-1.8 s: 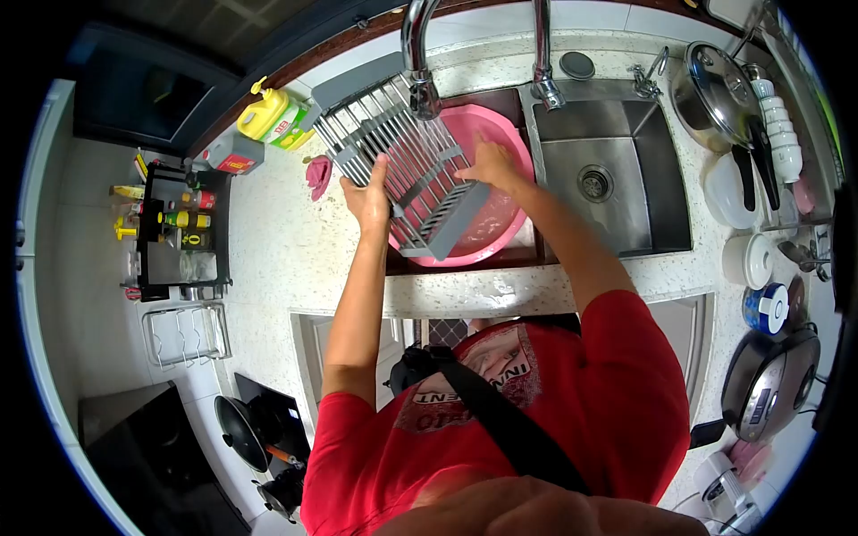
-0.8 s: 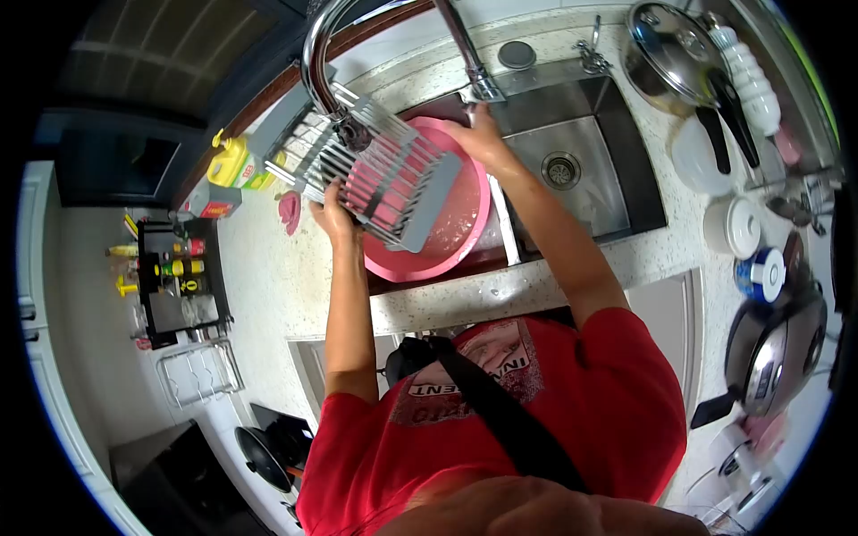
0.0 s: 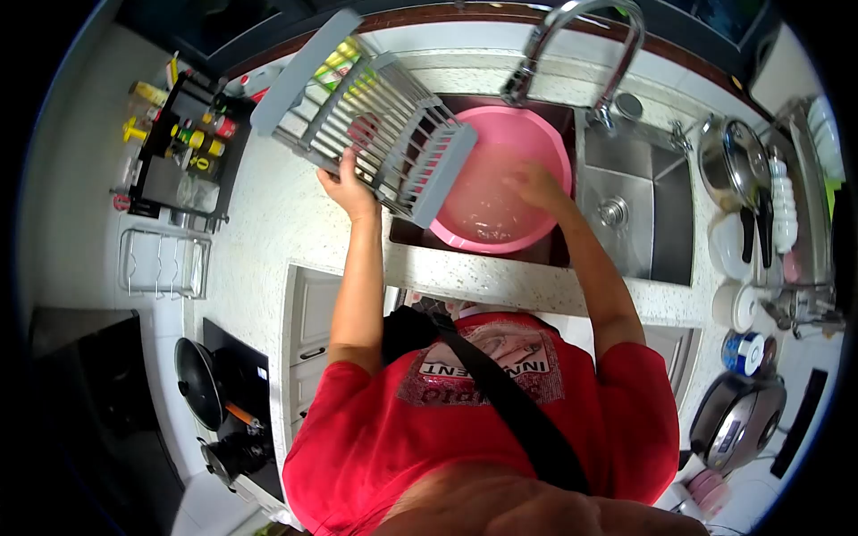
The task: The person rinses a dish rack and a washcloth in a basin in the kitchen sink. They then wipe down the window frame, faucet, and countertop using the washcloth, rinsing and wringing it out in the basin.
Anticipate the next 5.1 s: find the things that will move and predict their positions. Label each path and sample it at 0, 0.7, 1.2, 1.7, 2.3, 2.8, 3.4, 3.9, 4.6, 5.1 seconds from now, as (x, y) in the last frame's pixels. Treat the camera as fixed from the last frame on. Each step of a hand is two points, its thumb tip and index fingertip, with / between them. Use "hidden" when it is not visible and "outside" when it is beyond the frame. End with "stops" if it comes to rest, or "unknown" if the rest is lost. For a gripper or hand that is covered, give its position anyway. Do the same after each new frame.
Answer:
gray dish rack with metal bars: (367, 123) (288, 214) (280, 198) (272, 197) stops
pink washcloth: (362, 130) (358, 140) (366, 141) (476, 175) (463, 177) (468, 203) (459, 174) (471, 204) (456, 183) (458, 187)
left hand: (346, 150)/(339, 154) (275, 251)/(287, 235) (266, 225)/(280, 213) (346, 192)/(352, 191) (459, 173)/(475, 170) (462, 181)/(471, 185) (462, 175)/(467, 179) (463, 178)/(474, 189) (461, 171)/(478, 180) (451, 176)/(462, 174)
right hand: (509, 180)/(509, 174) (365, 142)/(364, 131) (375, 146)/(370, 125) (482, 156)/(483, 151) (455, 186)/(461, 186) (464, 170)/(464, 181) (451, 174)/(454, 178) (462, 167)/(465, 172) (456, 186)/(456, 188) (460, 161)/(460, 168)

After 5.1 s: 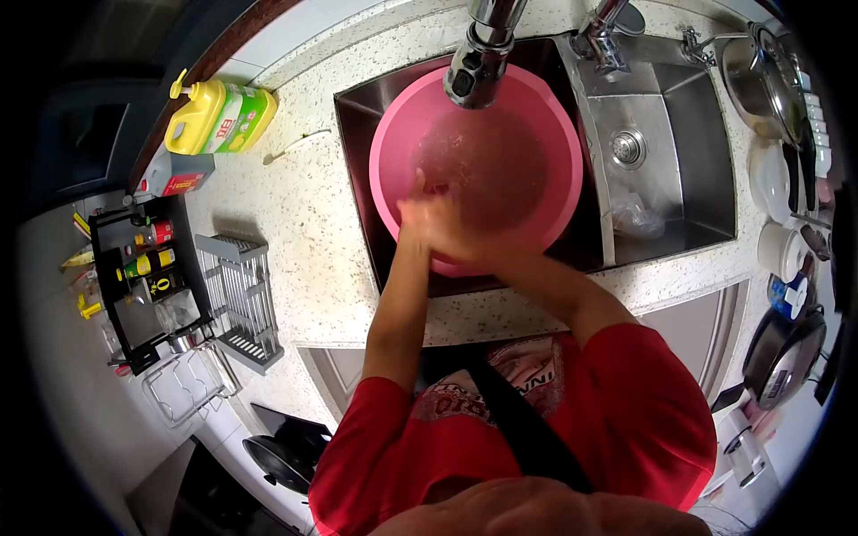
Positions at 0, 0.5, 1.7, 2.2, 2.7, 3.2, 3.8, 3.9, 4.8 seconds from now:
pink washcloth: (434, 192) (450, 169) (454, 179) (462, 170) (449, 191) (461, 190) (426, 179) (412, 178) (414, 149)
left hand: (420, 176)/(432, 168) (412, 174)/(437, 184) (432, 153)/(452, 152) (433, 165)/(444, 164) (460, 187)/(464, 186) (437, 182)/(450, 187) (423, 153)/(443, 156) (421, 159)/(438, 157) (410, 237)/(409, 235)
right hand: (424, 167)/(428, 173) (462, 196)/(466, 188) (441, 149)/(441, 145) (460, 153)/(454, 146) (426, 191)/(434, 191) (466, 152)/(465, 156) (415, 203)/(426, 202) (415, 180)/(428, 184) (404, 152)/(415, 142)

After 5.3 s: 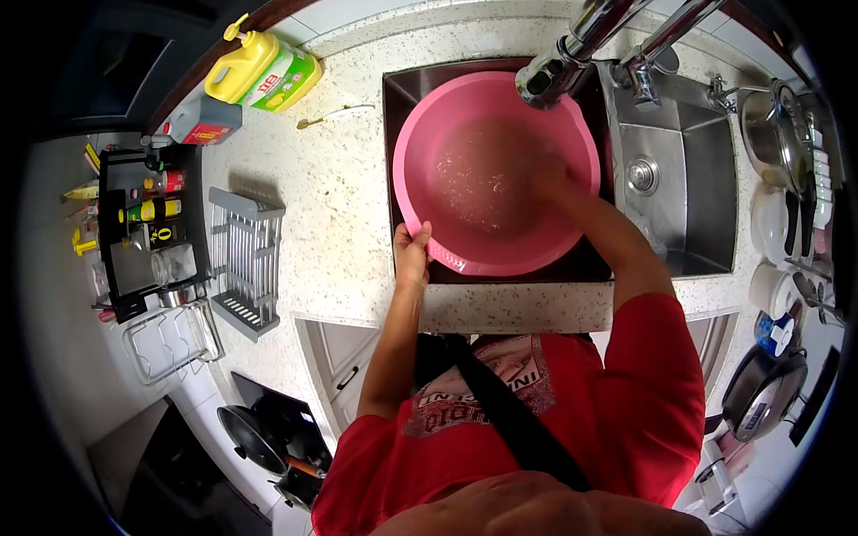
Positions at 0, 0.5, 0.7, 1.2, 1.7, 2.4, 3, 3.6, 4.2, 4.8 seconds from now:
pink washcloth: (566, 174) (485, 121) (472, 121) (518, 220) (422, 138) (482, 130) (429, 216) (524, 207) (412, 203) (535, 159)
left hand: (426, 223)/(423, 220) (426, 223)/(422, 221) (426, 224)/(422, 222) (402, 212)/(401, 211) (401, 208)/(404, 205) (397, 203)/(405, 207) (395, 192)/(409, 205) (403, 171)/(409, 187) (401, 173)/(406, 188) (425, 189)/(416, 184)
right hand: (527, 177)/(522, 163) (477, 122)/(481, 124) (451, 129)/(455, 129) (523, 225)/(516, 219) (414, 142)/(417, 136) (476, 134)/(477, 135) (430, 208)/(423, 204) (526, 204)/(518, 196) (421, 187)/(422, 180) (526, 186)/(525, 175)

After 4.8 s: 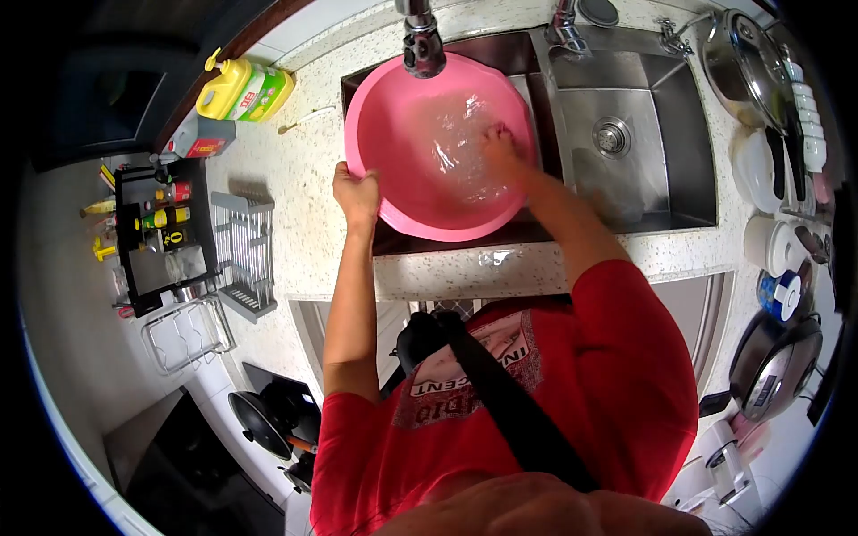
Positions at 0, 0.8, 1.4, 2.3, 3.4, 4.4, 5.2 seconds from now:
gray dish rack with metal bars: (243, 255) (243, 255) (243, 255) (246, 253) (437, 122) (383, 96) (453, 102)
pink washcloth: (499, 135) (484, 210) (481, 181) (475, 176) stops
pink plastic basin: (441, 147) (425, 130) (429, 140) (456, 149) stops
chrome faucet lever handle: (570, 43) (570, 43) (570, 43) (552, 48) (574, 52) stops
left hand: (373, 168)/(365, 165) (395, 186)/(386, 174) (388, 199)/(378, 191) (267, 262)/(253, 262) (442, 181)/(446, 175) (406, 160)/(391, 155) (414, 133)/(431, 129)
right hand: (487, 160)/(486, 151) (488, 223)/(488, 224) (480, 182)/(489, 192) (492, 83)/(491, 60) (420, 145)/(405, 107) (476, 88)/(492, 79) (563, 83)/(591, 70)

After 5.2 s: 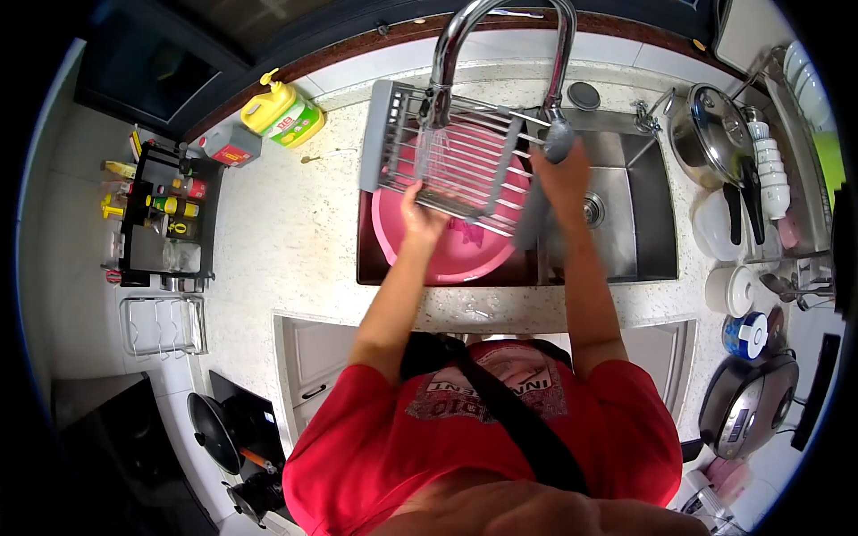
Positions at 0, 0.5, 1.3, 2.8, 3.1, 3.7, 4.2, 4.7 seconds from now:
gray dish rack with metal bars: (456, 158) (433, 198) (319, 199) (318, 230) (323, 228) (324, 239) (314, 257) (315, 257)
pink washcloth: (466, 230) (466, 230) (458, 226) (440, 152) (480, 172) (460, 175) (405, 178) (430, 190)
left hand: (421, 180)/(434, 179) (394, 165)/(392, 170) (276, 186)/(263, 191) (258, 252)/(287, 252) (263, 249)/(292, 250) (264, 256)/(291, 257) (257, 276)/(277, 275) (259, 273)/(272, 268)
right hand: (540, 149)/(563, 140) (446, 164)/(453, 135) (460, 222)/(466, 220) (446, 126)/(431, 126) (514, 140)/(477, 143) (456, 152)/(454, 151) (389, 157)/(396, 168) (420, 168)/(421, 180)

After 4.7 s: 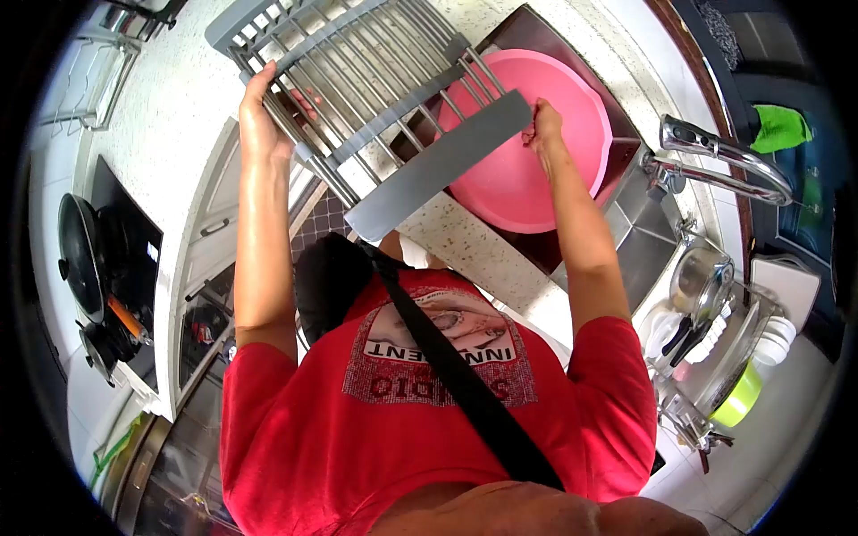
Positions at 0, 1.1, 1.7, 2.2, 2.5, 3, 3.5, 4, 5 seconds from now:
gray dish rack with metal bars: (369, 94) (397, 113) (385, 110) (419, 122) (450, 133) (486, 150) (485, 155) (512, 176) (474, 150)
pink washcloth: (531, 123) (571, 166) (524, 173) (642, 257) (666, 181) (668, 203) (674, 209) (674, 231) (625, 309)
left hand: (270, 66)/(288, 66) (289, 85)/(313, 91) (282, 88)/(312, 94) (332, 96)/(362, 108) (384, 113)/(401, 122) (455, 138)/(451, 139) (446, 146)/(449, 145) (486, 174)/(481, 166) (430, 115)/(437, 129)
right hand: (540, 95)/(533, 108) (592, 130)/(580, 147) (529, 165)/(522, 166) (652, 253)/(646, 247) (657, 194)/(660, 188) (664, 221)/(675, 209) (667, 220)/(681, 212) (671, 244)/(678, 241) (620, 313)/(626, 309)

